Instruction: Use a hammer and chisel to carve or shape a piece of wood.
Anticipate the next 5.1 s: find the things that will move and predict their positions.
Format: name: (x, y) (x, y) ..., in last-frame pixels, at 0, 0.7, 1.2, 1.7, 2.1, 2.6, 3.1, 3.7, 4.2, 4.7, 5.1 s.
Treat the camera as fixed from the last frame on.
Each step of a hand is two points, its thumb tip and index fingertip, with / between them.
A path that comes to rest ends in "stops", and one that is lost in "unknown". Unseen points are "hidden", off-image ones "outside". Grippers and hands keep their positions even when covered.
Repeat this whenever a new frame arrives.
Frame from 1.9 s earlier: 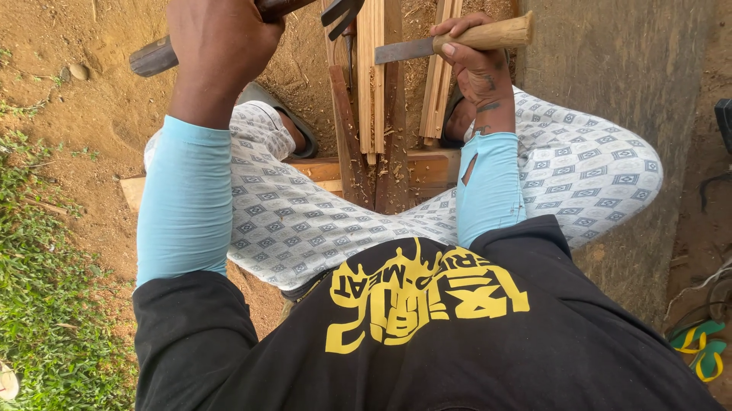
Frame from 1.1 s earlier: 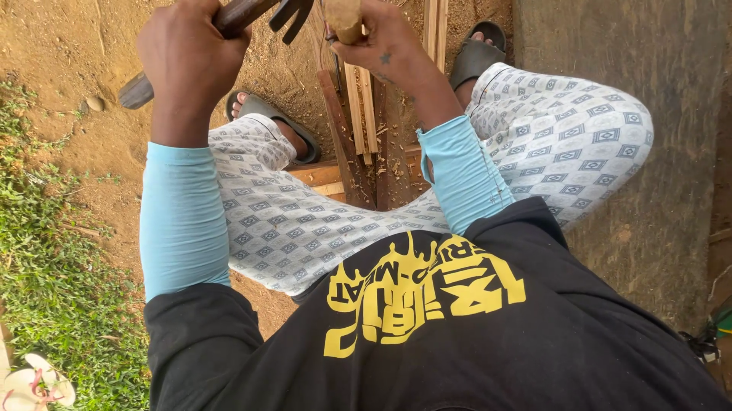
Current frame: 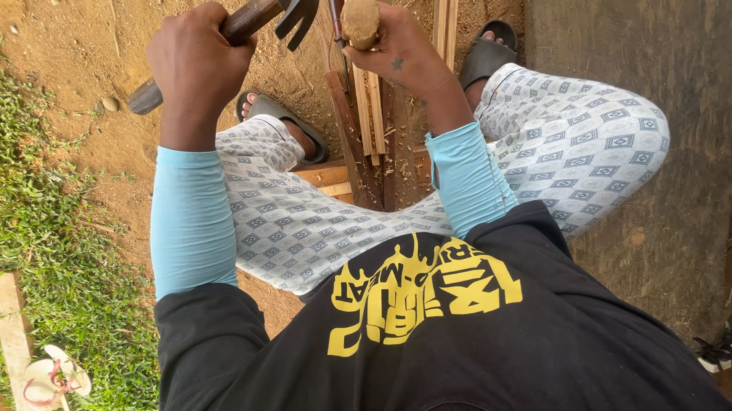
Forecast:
claw hammer with dark wooden handle: (236, 29) (237, 34) (240, 35) (246, 35) (244, 32) (232, 27) (234, 29) (237, 29) (240, 30) (245, 27) (273, 35)
chisel with light wooden handle: (360, 24) (435, 31) (439, 42) (440, 40) (410, 31) (363, 24) (357, 26) (355, 28) (358, 31) (355, 30) (365, 42)
left hand: (248, 34)/(230, 38) (247, 40)/(234, 35) (248, 37)/(240, 40) (257, 35)/(243, 38) (255, 38)/(240, 39) (245, 34)/(233, 20) (243, 38)/(228, 39) (246, 40)/(232, 37) (249, 42)/(236, 38) (256, 35)/(249, 21) (280, 40)/(268, 38)
right hand: (344, 51)/(345, 29) (414, 36)/(420, 22) (444, 42)/(451, 26) (443, 41)/(450, 25) (394, 42)/(399, 25) (347, 49)/(351, 29) (343, 50)/(345, 30) (339, 52)/(342, 30) (341, 53)/(343, 35) (339, 55)/(343, 35) (341, 57)/(335, 34)

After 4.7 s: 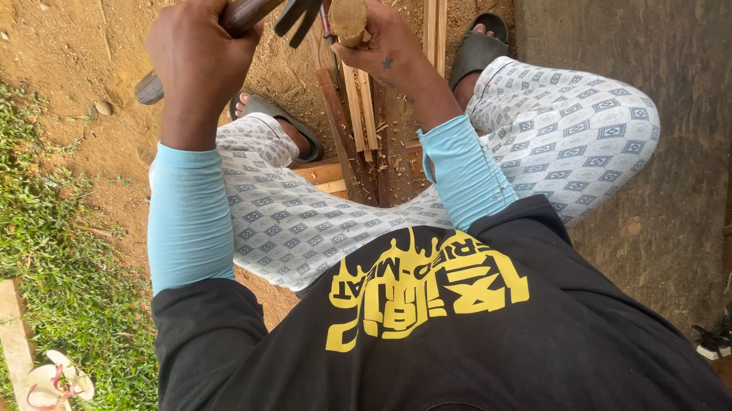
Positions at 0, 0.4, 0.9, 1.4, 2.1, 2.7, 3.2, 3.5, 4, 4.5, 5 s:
claw hammer with dark wooden handle: (236, 19) (264, 27) (269, 25) (271, 25) (269, 24) (268, 29) (260, 27) stops
chisel with light wooden handle: (349, 21) (359, 33) hidden hidden hidden (365, 33) (361, 30) (359, 28) (361, 26) (363, 28) (358, 34)
left hand: (247, 28)/(239, 13) (272, 32)/(259, 30) (274, 31)/(266, 28) (275, 29)/(267, 27) (273, 30)/(266, 25) (270, 33)/(260, 35) (264, 36)/(252, 37) stops

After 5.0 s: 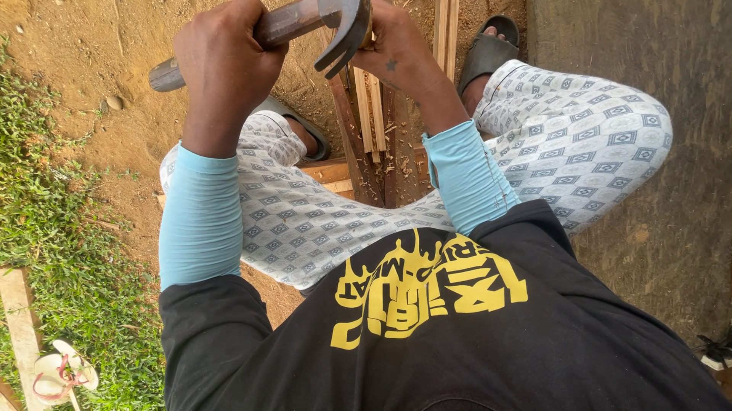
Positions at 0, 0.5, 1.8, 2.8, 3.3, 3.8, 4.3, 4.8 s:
right hand: (338, 51)/(341, 30) (347, 48)/(344, 28) (345, 57)/(341, 30) (345, 58)/(341, 34) (344, 62)/(340, 33) (345, 60)/(342, 38) (345, 66)/(345, 43) (344, 67)/(343, 39)

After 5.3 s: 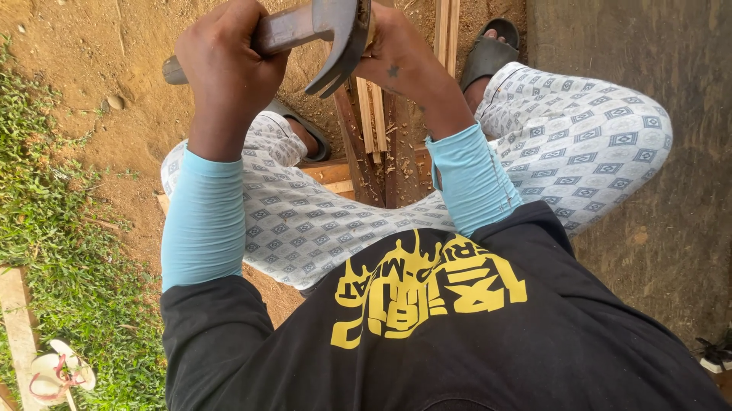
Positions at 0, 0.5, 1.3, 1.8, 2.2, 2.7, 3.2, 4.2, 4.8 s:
claw hammer with dark wooden handle: (274, 33) (273, 30) (270, 29) (272, 27) (276, 26) (280, 29) (283, 24) (262, 12) (239, 13)
chisel with light wooden handle: (371, 31) (373, 16) (368, 16) (369, 9) (368, 13) (369, 22) (365, 22) (356, 22) outside
left hand: (278, 32)/(260, 42) (277, 34)/(260, 39) (276, 33)/(256, 40) (274, 29)/(255, 36) (279, 27)/(260, 34) (280, 32)/(264, 38) (280, 25)/(265, 30) (264, 19)/(243, 24) (246, 15)/(231, 17)
right hand: (336, 65)/(335, 35) (343, 49)/(342, 20) (343, 42)/(344, 15) (344, 43)/(338, 18) (338, 46)/(335, 24) (337, 51)/(336, 24) (340, 53)/(339, 30) (337, 50)/(335, 25) outside

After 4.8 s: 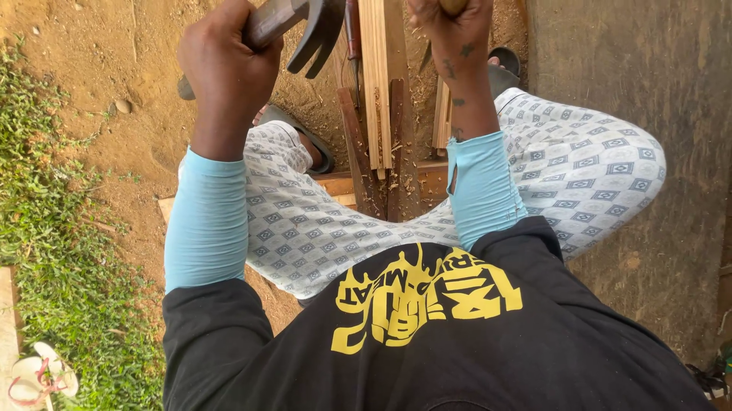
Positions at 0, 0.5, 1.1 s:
chisel with light wooden handle: (440, 21) (402, 31) (410, 36)
right hand: outside/(428, 19) (383, 32)/(395, 18) (391, 52)/(396, 32)

